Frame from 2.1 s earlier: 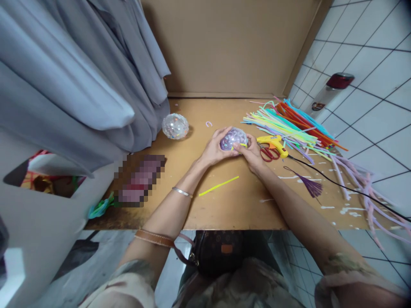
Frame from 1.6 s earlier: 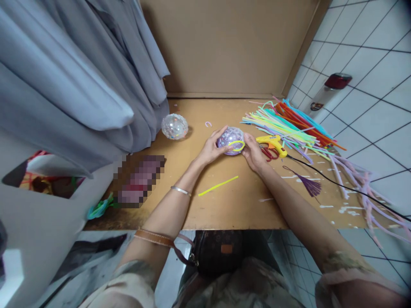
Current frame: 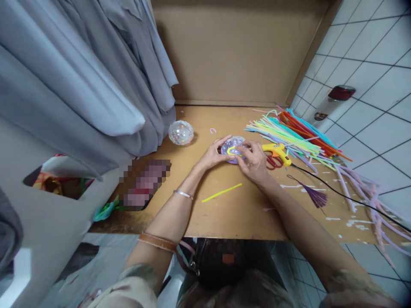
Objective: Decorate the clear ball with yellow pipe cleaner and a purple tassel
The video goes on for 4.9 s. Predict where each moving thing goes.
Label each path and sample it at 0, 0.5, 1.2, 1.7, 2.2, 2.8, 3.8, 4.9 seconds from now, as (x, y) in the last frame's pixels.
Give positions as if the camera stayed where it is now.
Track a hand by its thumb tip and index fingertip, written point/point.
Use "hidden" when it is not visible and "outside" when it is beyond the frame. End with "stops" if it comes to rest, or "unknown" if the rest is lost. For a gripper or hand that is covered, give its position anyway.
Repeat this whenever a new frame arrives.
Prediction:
left hand: (236, 159)/(232, 136) (234, 153)/(233, 135) (228, 151)/(228, 136) (230, 157)/(227, 137) stops
right hand: (236, 156)/(233, 149) (236, 155)/(234, 148) (241, 153)/(242, 144) (236, 156)/(244, 141) (233, 157)/(244, 141) (235, 159)/(246, 142) (243, 152)/(246, 144) (245, 153)/(249, 146)

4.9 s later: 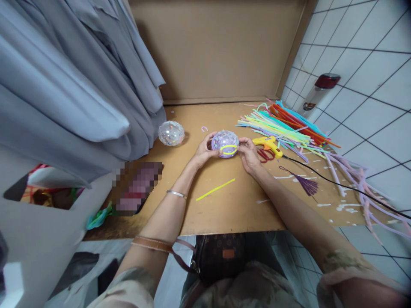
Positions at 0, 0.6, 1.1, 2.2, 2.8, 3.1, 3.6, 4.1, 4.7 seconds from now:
left hand: (223, 154)/(218, 134) (226, 155)/(219, 134) (228, 155)/(221, 134) (222, 147)/(216, 133) (218, 146)/(214, 131) (220, 152)/(215, 131) (223, 160)/(216, 136) stops
right hand: (236, 148)/(240, 141) (230, 148)/(239, 134) (225, 151)/(237, 133) (232, 143)/(236, 134) (226, 147)/(235, 135) (228, 150)/(238, 135) (231, 154)/(237, 137) stops

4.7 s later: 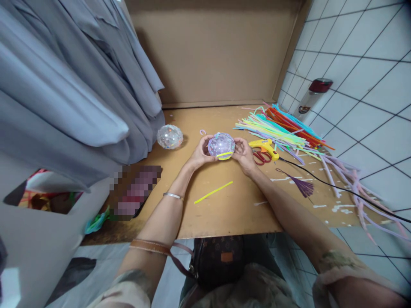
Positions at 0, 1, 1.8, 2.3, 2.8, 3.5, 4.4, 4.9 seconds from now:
right hand: (228, 154)/(235, 141) (227, 153)/(234, 144) (227, 154)/(230, 139) (228, 152)/(231, 140) (228, 151)/(231, 141) (228, 151)/(232, 141) (226, 150)/(230, 136) (232, 145)/(235, 135)

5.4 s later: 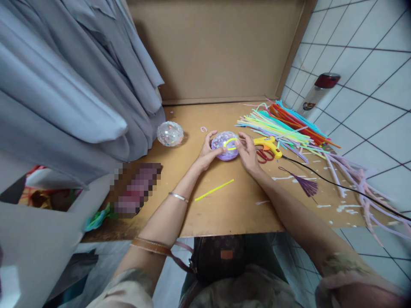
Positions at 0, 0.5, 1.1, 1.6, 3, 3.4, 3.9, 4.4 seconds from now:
clear ball with purple wrap and yellow loop: (225, 145) (226, 146) (227, 148) (227, 151) (225, 158) (224, 158) (218, 144) (220, 146)
left hand: (227, 150)/(216, 133) (230, 145)/(219, 134) (231, 167)/(226, 133) (228, 170)/(230, 137) (226, 171)/(233, 143) (226, 170)/(233, 147) (223, 156)/(219, 134) (225, 158)/(221, 135)
right hand: (236, 141)/(236, 133) (223, 158)/(223, 138) (225, 162)/(225, 139) (225, 165)/(221, 142) (226, 168)/(216, 147) (225, 168)/(215, 148) (256, 139)/(262, 133) (261, 148)/(271, 149)

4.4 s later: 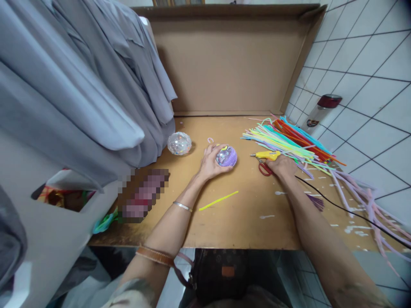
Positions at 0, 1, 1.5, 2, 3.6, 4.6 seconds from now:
clear ball with purple wrap and yellow loop: (226, 157) (216, 151) (220, 154) (222, 154) (226, 156) (232, 162)
yellow hot glue gun: (270, 156) (268, 146) (283, 154) (287, 159) (292, 140) (257, 147)
red-handled scissors: (265, 169) (265, 169) (265, 169) (241, 154) (266, 160) (266, 160)
left hand: (230, 169)/(227, 147) (223, 155)/(210, 138) (226, 159)/(217, 141) (228, 161)/(217, 142) (233, 166)/(224, 145) (239, 173)/(233, 150)
right hand: (266, 160)/(276, 162) (262, 153)/(267, 152) (280, 159)/(292, 158) (240, 161)/(232, 157) (288, 143)/(289, 150) (256, 155)/(262, 150)

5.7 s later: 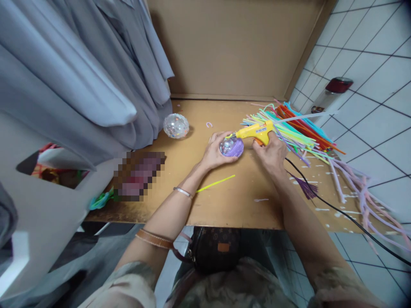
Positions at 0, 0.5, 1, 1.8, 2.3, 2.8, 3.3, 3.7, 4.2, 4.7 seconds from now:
yellow hot glue gun: (256, 131) (257, 131) (258, 129) (259, 130) (260, 129) (285, 135) (268, 137) (267, 139) (269, 139) (259, 144)
left hand: (236, 159)/(233, 134) (237, 159)/(233, 135) (236, 159)/(233, 134) (236, 159)/(233, 135) (236, 160)/(233, 134) (235, 163)/(237, 138) (238, 166)/(242, 143) stops
right hand: (257, 141)/(261, 137) (258, 141)/(262, 137) (259, 140)/(264, 137) (260, 140)/(263, 138) (260, 140)/(264, 138) (281, 141)/(292, 139) (267, 144)/(277, 139) (264, 149)/(274, 142) (267, 146)/(279, 138) (254, 150)/(270, 139)

